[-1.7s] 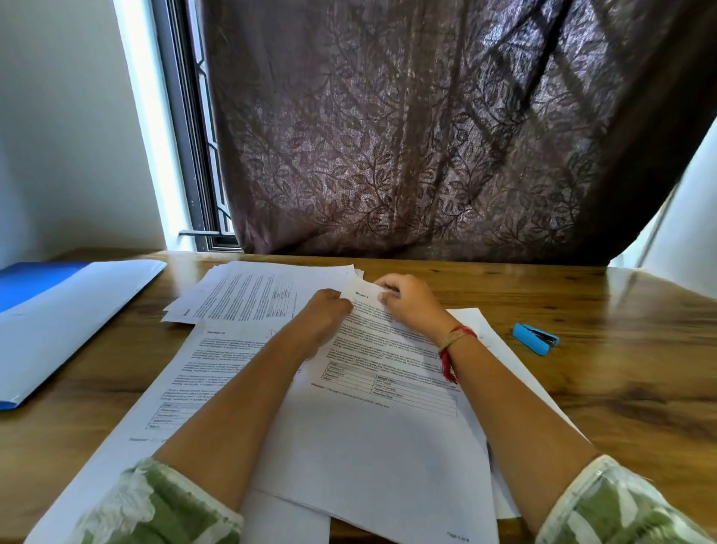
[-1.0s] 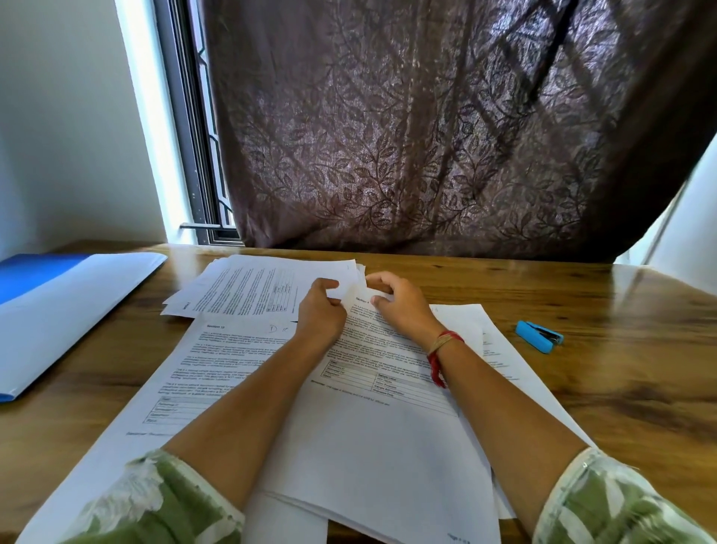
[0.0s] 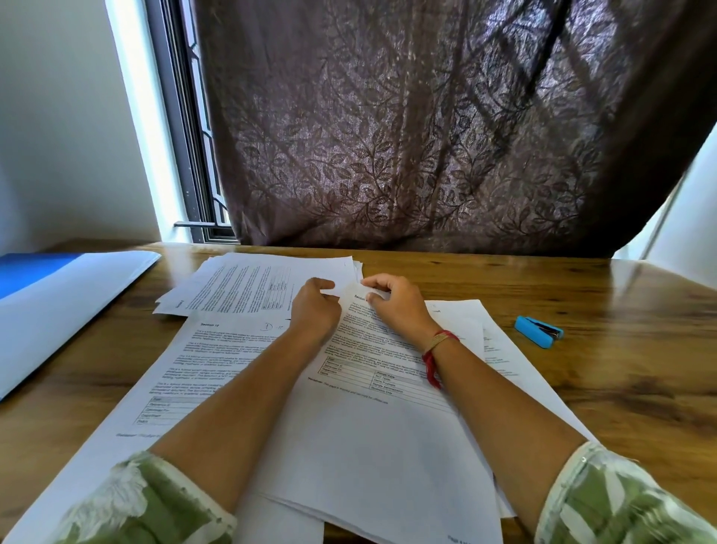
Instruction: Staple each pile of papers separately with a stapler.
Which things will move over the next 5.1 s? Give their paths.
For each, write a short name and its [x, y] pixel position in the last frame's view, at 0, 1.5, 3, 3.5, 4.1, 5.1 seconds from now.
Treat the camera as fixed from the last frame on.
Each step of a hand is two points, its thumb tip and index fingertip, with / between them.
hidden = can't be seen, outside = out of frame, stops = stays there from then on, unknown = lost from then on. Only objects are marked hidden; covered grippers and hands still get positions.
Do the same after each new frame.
small blue stapler: [538, 331] [538, 331] [538, 331] [538, 331] [535, 330] [384, 262]
left hand: [328, 297]/[331, 281] [348, 305]/[347, 284] [350, 305]/[350, 281] [349, 299]/[352, 292] stops
right hand: [368, 292]/[362, 281] [368, 293]/[359, 278] [370, 289]/[363, 281] [369, 282]/[372, 266] [519, 330]/[533, 323] [376, 260]/[376, 262]

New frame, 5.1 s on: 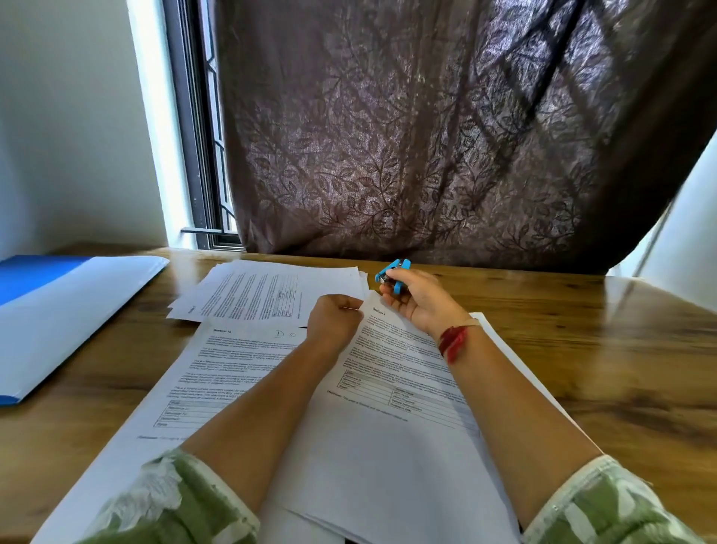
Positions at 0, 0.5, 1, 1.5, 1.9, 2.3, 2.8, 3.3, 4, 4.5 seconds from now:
small blue stapler: [393, 275] [394, 278] [387, 280] [384, 291] [373, 289] [378, 287] [385, 279] [390, 275] [396, 280] [396, 279]
right hand: [385, 272]/[384, 274] [384, 279]/[394, 274] [378, 283]/[388, 276] [371, 284]/[374, 282] [374, 295]/[367, 287] [380, 288]/[375, 291] [387, 280]/[381, 283] [392, 274]/[390, 272] [386, 275]/[410, 264] [392, 275]/[409, 263]

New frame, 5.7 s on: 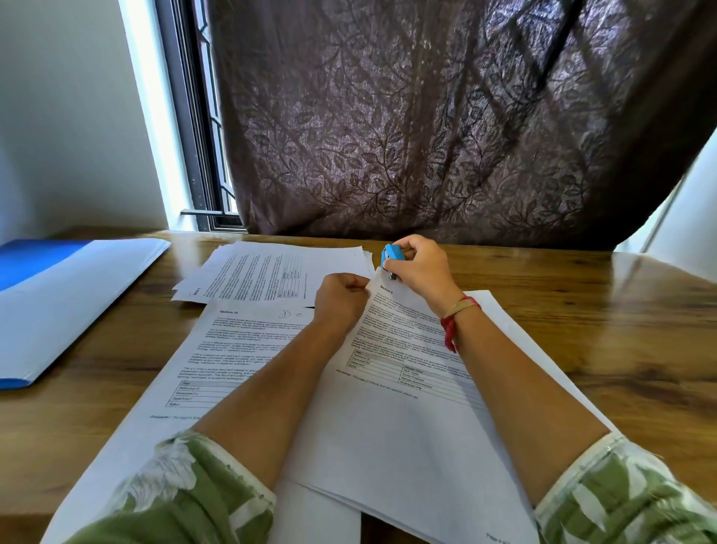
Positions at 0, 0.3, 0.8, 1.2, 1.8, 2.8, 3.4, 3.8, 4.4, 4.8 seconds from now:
small blue stapler: [392, 258] [380, 259] [376, 260] [377, 257] [383, 260] [381, 260] [377, 261] [388, 253] [417, 236] [428, 249]
left hand: [364, 285]/[368, 280] [363, 284]/[365, 272] [362, 286]/[368, 276] [364, 286]/[367, 276] [364, 285]/[364, 274] [365, 283]/[366, 276] [379, 257]/[374, 275] [388, 267]/[383, 283] [353, 270]/[355, 276] [372, 273]/[370, 277]
right hand: [385, 259]/[392, 246] [374, 258]/[381, 253] [375, 248]/[369, 252] [375, 259]/[368, 264] [377, 262]/[377, 262] [377, 262]/[375, 268] [370, 267]/[370, 265] [382, 248]/[380, 258] [417, 226]/[411, 236] [414, 245]/[422, 252]

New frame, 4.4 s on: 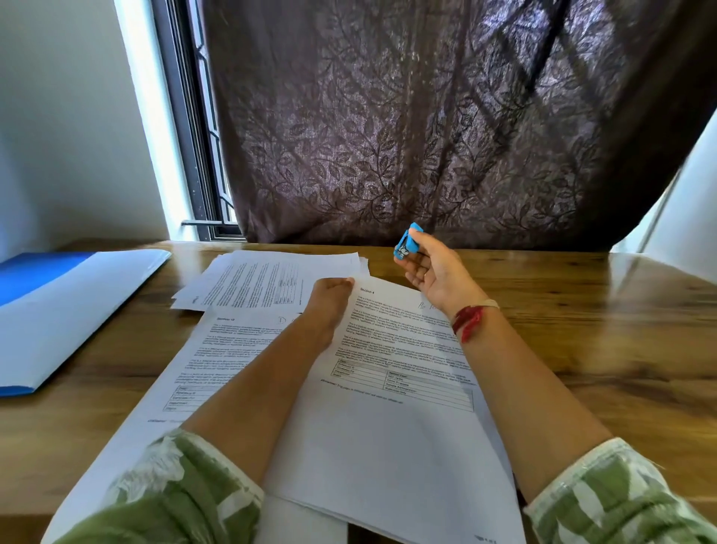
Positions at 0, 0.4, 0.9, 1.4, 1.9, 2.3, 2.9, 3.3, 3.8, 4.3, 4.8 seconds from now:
small blue stapler: [408, 241] [417, 254] [523, 317] hidden hidden hidden [531, 318] stops
thin pile of printed papers: [390, 402] [395, 401] [401, 397] [415, 345] [410, 324] [430, 302] [429, 306] [430, 297] stops
left hand: [347, 276]/[349, 282] [365, 278]/[364, 282] [352, 275]/[356, 277] [327, 266]/[330, 274] [323, 257]/[335, 263] [305, 267]/[320, 268] [338, 271]/[338, 273] [353, 277]/[355, 276] [344, 268]/[348, 269] [253, 267]/[255, 263] [204, 271]/[167, 282]
right hand: [408, 231]/[403, 242] [405, 251]/[414, 257] [509, 319]/[528, 315] [468, 242]/[464, 256] [452, 305]/[446, 305] [475, 294]/[472, 289] [470, 291]/[477, 279] [384, 366]/[371, 318] [379, 326]/[376, 303] [313, 306]/[314, 273] [304, 306]/[315, 287]

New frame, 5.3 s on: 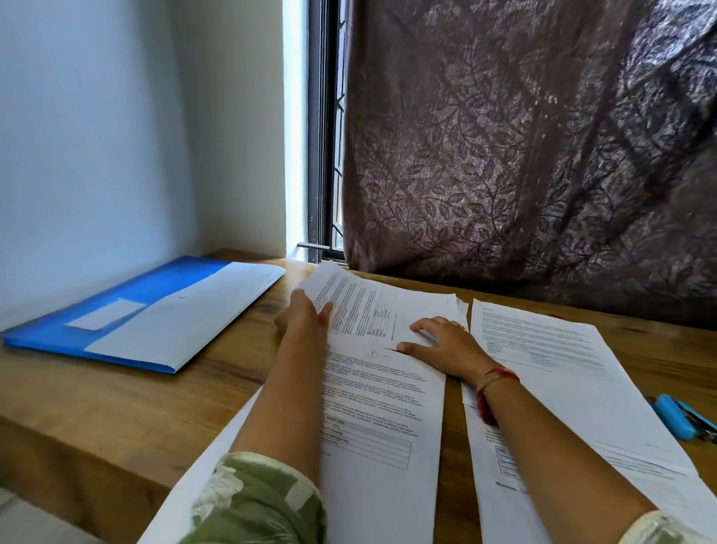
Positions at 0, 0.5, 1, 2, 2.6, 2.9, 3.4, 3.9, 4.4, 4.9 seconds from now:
thick pile of printed papers: [375, 310] [388, 302] [382, 311] [381, 289] [408, 261] [462, 330] [475, 384] [478, 408] [486, 400] [486, 388]
left hand: [304, 292]/[298, 301] [398, 310]/[372, 290] [342, 311]/[304, 306] [371, 313]/[368, 302] [366, 283]/[368, 278] [402, 315]/[414, 304] [418, 326]/[417, 317] [428, 329]/[427, 315] [434, 332]/[412, 291] [429, 330]/[419, 293]
right hand: [398, 343]/[408, 324] [399, 343]/[409, 324] [399, 343]/[410, 325] [400, 336]/[409, 319] [523, 227]/[512, 236] [561, 270]/[512, 296] [521, 335]/[513, 329] [520, 327]/[512, 327] [534, 325]/[554, 321] [567, 307]/[551, 306]

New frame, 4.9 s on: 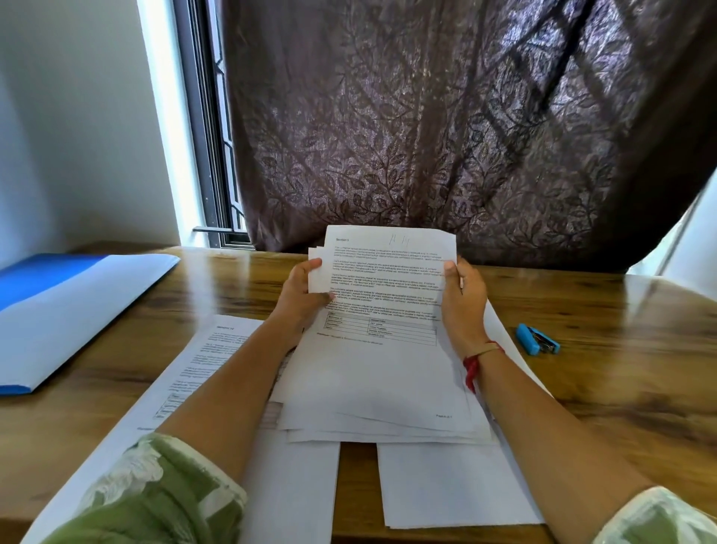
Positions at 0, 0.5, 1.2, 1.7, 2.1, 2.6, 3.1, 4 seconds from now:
thick pile of printed papers: [381, 342] [381, 349] [384, 348] [376, 339] [377, 343] [302, 360] [379, 357] [379, 354]
printed paper sheet: hidden hidden hidden [465, 316] [436, 209] [390, 335] [387, 351] [372, 365]
left hand: [335, 299]/[323, 266] [336, 296]/[336, 294] [331, 304]/[334, 292] [318, 299]/[321, 295] [322, 299]/[318, 295] [322, 297]/[329, 302] [330, 287]/[327, 293] [330, 302]/[328, 286]
right hand: [446, 262]/[436, 263] [450, 253]/[436, 276] [461, 265]/[460, 265] [462, 303]/[463, 300] [487, 185]/[478, 185] [436, 297]/[432, 295] [427, 313]/[428, 311] [446, 279]/[453, 279]

